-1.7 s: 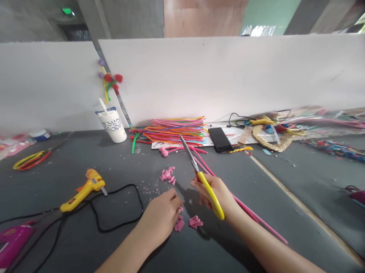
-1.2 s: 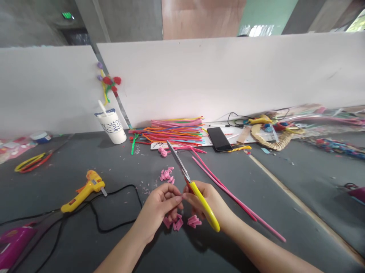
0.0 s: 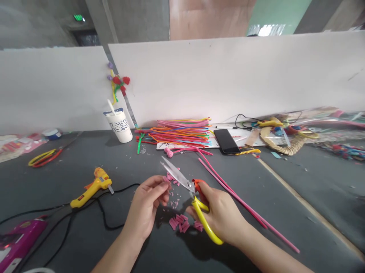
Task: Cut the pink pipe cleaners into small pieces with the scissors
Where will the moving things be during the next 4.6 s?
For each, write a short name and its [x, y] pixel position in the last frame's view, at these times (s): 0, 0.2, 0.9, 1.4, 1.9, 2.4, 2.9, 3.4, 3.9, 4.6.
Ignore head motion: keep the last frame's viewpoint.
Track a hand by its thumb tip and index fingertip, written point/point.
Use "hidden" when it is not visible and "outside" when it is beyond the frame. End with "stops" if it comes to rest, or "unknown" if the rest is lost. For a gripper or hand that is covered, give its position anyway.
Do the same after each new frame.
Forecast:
yellow and red handled scissors: [193, 193] [190, 198] [190, 200] [190, 201] [190, 201] [196, 195] [204, 192] [194, 198] [190, 200] [190, 202]
short pink pipe cleaner piece: [167, 180] [160, 177] [157, 177] [156, 177] [156, 177] [166, 180] [193, 206] [167, 182] [156, 178] [156, 177]
left hand: [169, 183]/[169, 184] [161, 180]/[163, 181] [160, 180]/[162, 181] [160, 180]/[162, 180] [160, 179]/[162, 179] [169, 184]/[171, 187] [195, 206]/[194, 211] [170, 186]/[170, 185] [160, 182]/[161, 179] [160, 183]/[160, 180]
right hand: [191, 206]/[197, 199] [188, 209]/[193, 200] [186, 211]/[196, 204] [187, 210]/[197, 206] [186, 212]/[198, 209] [189, 203]/[201, 208] [194, 204]/[198, 205] [189, 211]/[197, 207] [184, 214]/[193, 204] [185, 215]/[194, 206]

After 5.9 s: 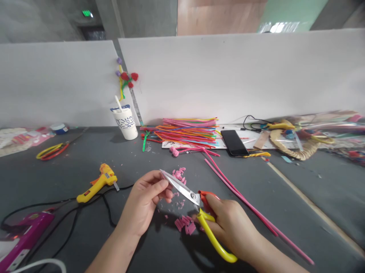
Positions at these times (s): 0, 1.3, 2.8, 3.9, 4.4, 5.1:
yellow and red handled scissors: [198, 203] [209, 197] [197, 205] [209, 199] [203, 197] [198, 207]
short pink pipe cleaner piece: [163, 176] [198, 204] [164, 176] [200, 209] [181, 186] [165, 178]
left hand: [168, 181]/[169, 180] [196, 202]/[195, 206] [170, 180]/[172, 181] [202, 210]/[201, 211] [184, 190]/[183, 190] [168, 182]/[170, 181]
right hand: [196, 214]/[209, 217] [200, 208]/[208, 210] [194, 214]/[202, 212] [202, 209]/[208, 212] [201, 214]/[210, 211] [194, 218]/[201, 211]

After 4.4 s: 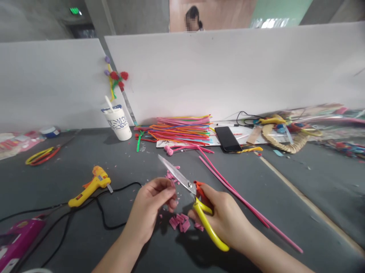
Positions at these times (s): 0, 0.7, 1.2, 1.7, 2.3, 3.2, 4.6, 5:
yellow and red handled scissors: [195, 194] [191, 204] [191, 205] [191, 205] [204, 195] [210, 181] [190, 204] [190, 204]
short pink pipe cleaner piece: [172, 185] [156, 178] [156, 179] [155, 178] [171, 187] [197, 199] [158, 176] [158, 176]
left hand: [176, 189]/[175, 188] [159, 181]/[161, 180] [161, 181]/[163, 182] [161, 181]/[162, 182] [176, 191]/[176, 195] [191, 199]/[191, 221] [160, 179]/[163, 180] [160, 179]/[164, 181]
right hand: [193, 211]/[202, 208] [187, 216]/[194, 209] [188, 216]/[195, 212] [186, 217]/[197, 215] [191, 201]/[195, 204] [196, 194]/[200, 200] [186, 214]/[196, 213] [183, 214]/[196, 212]

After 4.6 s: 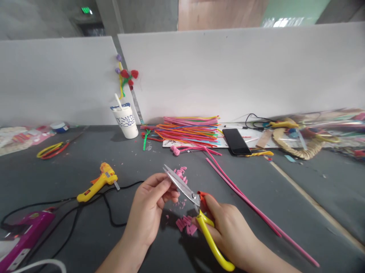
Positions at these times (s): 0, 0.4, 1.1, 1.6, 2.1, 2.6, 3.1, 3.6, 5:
yellow and red handled scissors: [198, 206] [198, 206] [208, 194] [210, 189] [212, 187] [211, 187] [209, 189] [215, 192] [209, 196]
short pink pipe cleaner piece: [169, 176] [168, 176] [177, 182] [176, 180] hidden hidden hidden hidden hidden
short pink pipe cleaner piece: hidden hidden hidden hidden hidden [194, 218] [200, 205] [204, 208] [202, 209]
left hand: [171, 179]/[174, 180] [171, 179]/[174, 181] [178, 184]/[177, 189] [176, 185]/[177, 189] [172, 184]/[173, 186] [195, 219]/[196, 224] [200, 202]/[194, 199] [201, 210]/[203, 214] [205, 211]/[205, 212]
right hand: [194, 216]/[205, 216] [191, 217]/[205, 215] [201, 202]/[216, 208] [203, 197]/[218, 204] [207, 196]/[220, 202] [206, 196]/[220, 202] [205, 202]/[206, 205] [205, 204]/[209, 207] [204, 208]/[209, 210]

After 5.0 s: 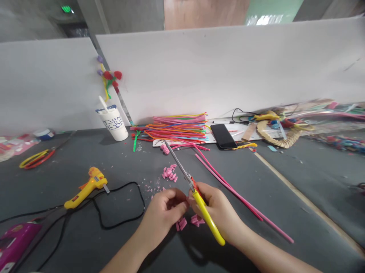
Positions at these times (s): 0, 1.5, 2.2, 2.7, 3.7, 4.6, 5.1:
yellow and red handled scissors: [194, 190] [187, 202] [187, 202] [187, 201] [199, 191] [187, 197] [186, 197]
short pink pipe cleaner piece: [188, 202] [150, 174] [150, 173] [148, 173] [190, 205] [152, 173] [151, 173]
left hand: [190, 204]/[190, 205] [152, 176]/[155, 178] [153, 175]/[154, 175] [152, 175]/[154, 176] [192, 204]/[191, 207] [154, 178]/[156, 177] [153, 178]/[155, 179]
right hand: [189, 202]/[194, 204] [181, 214]/[190, 205] [180, 213]/[192, 208] [182, 212]/[196, 209] [191, 202]/[197, 204] [181, 209]/[192, 199] [181, 209]/[193, 203]

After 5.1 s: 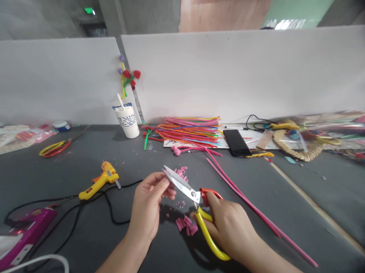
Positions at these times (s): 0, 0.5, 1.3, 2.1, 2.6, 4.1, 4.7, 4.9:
yellow and red handled scissors: [199, 202] [199, 201] [220, 188] [209, 198] [202, 203] [219, 195] [215, 197] [215, 196]
short pink pipe cleaner piece: [168, 174] [168, 173] [202, 199] [182, 184] [169, 176] [192, 192] [206, 211] [196, 196]
left hand: [169, 178]/[171, 180] [170, 178]/[172, 178] [201, 200]/[203, 209] [185, 188]/[185, 188] [171, 180]/[173, 180] [195, 195]/[194, 200] [213, 212]/[209, 213] [201, 200]/[197, 200]
right hand: [194, 213]/[206, 208] [195, 213]/[206, 207] [205, 195]/[207, 203] [202, 210]/[212, 208] [198, 213]/[205, 207] [204, 201]/[209, 207] [207, 210]/[212, 211] [205, 210]/[215, 211]

